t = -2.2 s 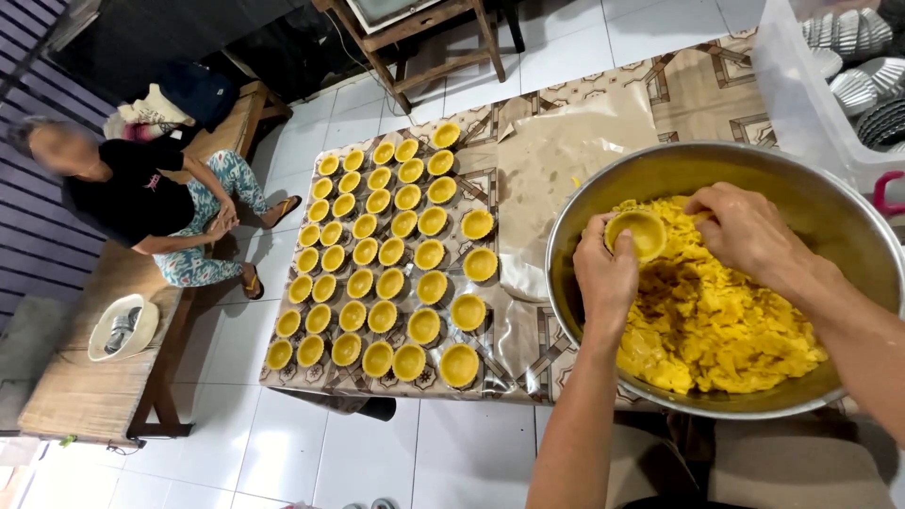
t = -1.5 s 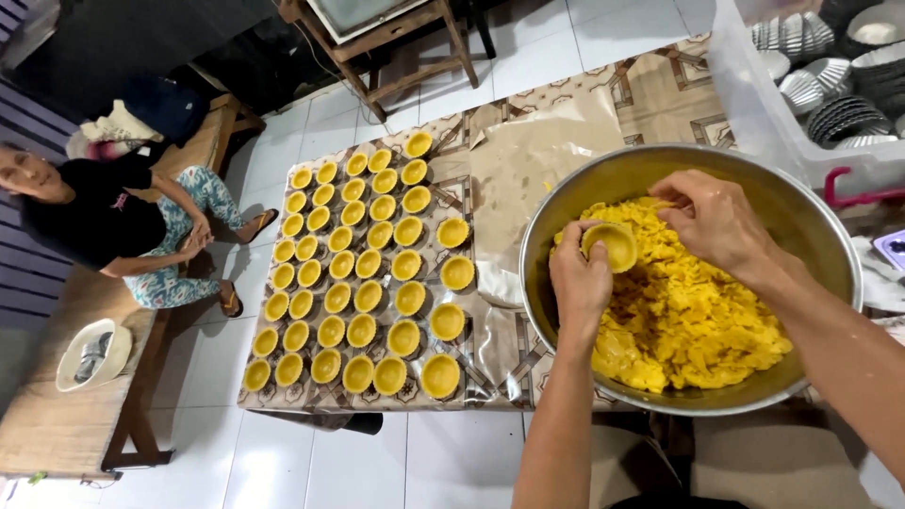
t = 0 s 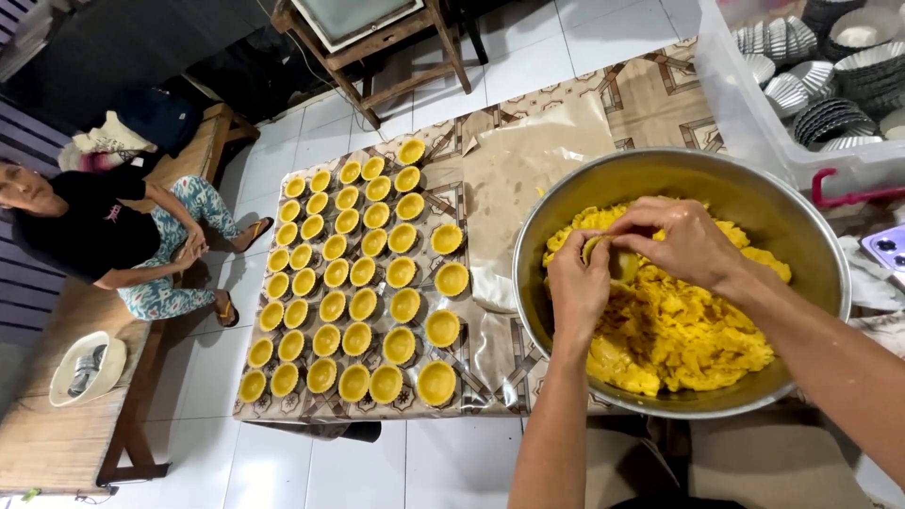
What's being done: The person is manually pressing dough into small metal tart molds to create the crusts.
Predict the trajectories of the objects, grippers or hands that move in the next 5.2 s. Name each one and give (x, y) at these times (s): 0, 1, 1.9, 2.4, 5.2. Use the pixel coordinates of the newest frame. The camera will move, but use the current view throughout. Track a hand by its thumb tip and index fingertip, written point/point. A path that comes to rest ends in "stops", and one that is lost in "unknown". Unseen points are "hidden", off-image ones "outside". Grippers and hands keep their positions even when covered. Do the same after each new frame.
right hand: (617, 244)/(609, 241) (634, 215)/(625, 210) (630, 224)/(618, 218) (622, 240)/(612, 234) unknown

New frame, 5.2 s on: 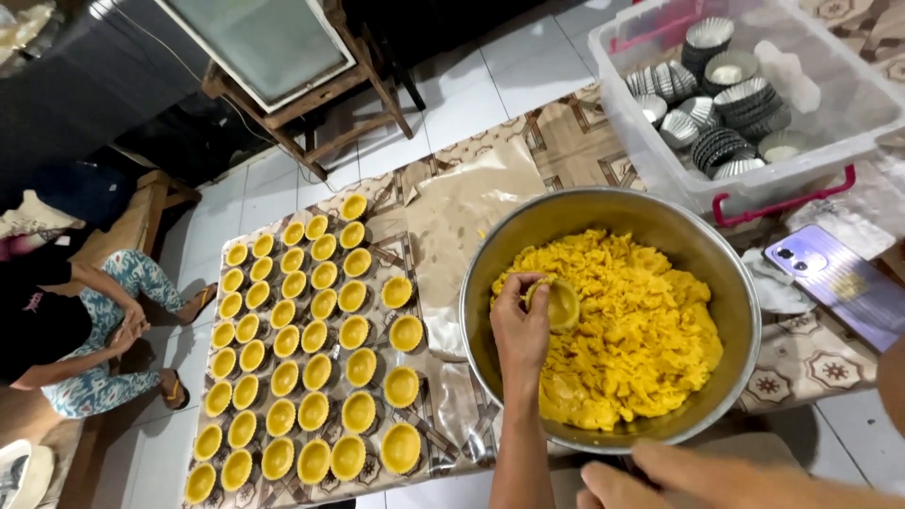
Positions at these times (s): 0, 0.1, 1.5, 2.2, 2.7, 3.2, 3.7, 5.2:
small metal tart mold lined with yellow dough: (554, 304) (553, 303) (556, 304) (555, 304) (554, 304) (556, 305) (556, 305) (540, 292)
left hand: (541, 286)/(547, 277) (541, 285)/(546, 277) (539, 288)/(548, 279) (538, 288)/(547, 279) (540, 289)/(547, 281) (540, 289)/(549, 281) (540, 289)/(548, 280) (524, 282)/(526, 271)

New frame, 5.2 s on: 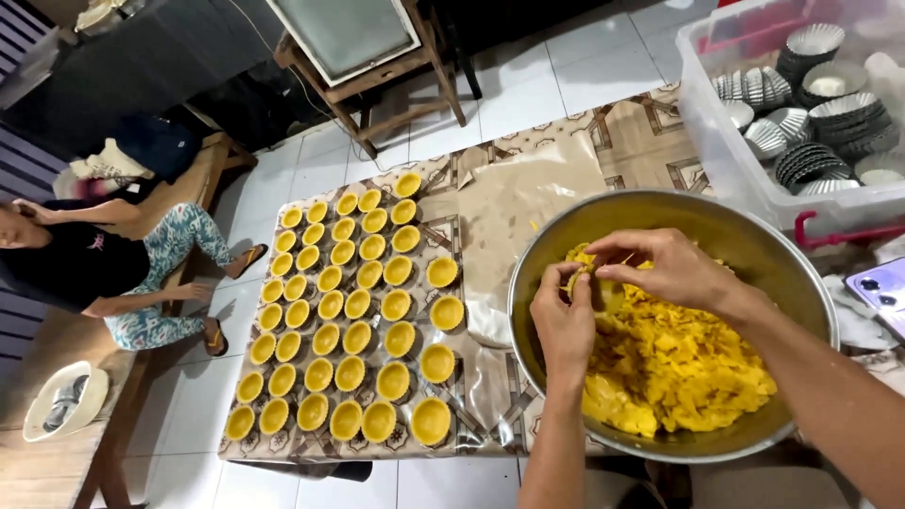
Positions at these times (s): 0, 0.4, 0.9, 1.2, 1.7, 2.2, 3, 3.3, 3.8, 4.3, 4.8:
right hand: (600, 275)/(585, 257) (599, 268)/(593, 265) (594, 272)/(594, 272) (593, 264)/(596, 274) (596, 272)/(589, 273) (592, 276)/(586, 274) (590, 277)/(587, 278) (593, 272)/(586, 276) (591, 275)/(590, 278) (592, 272)/(587, 274) (589, 268)/(585, 271)

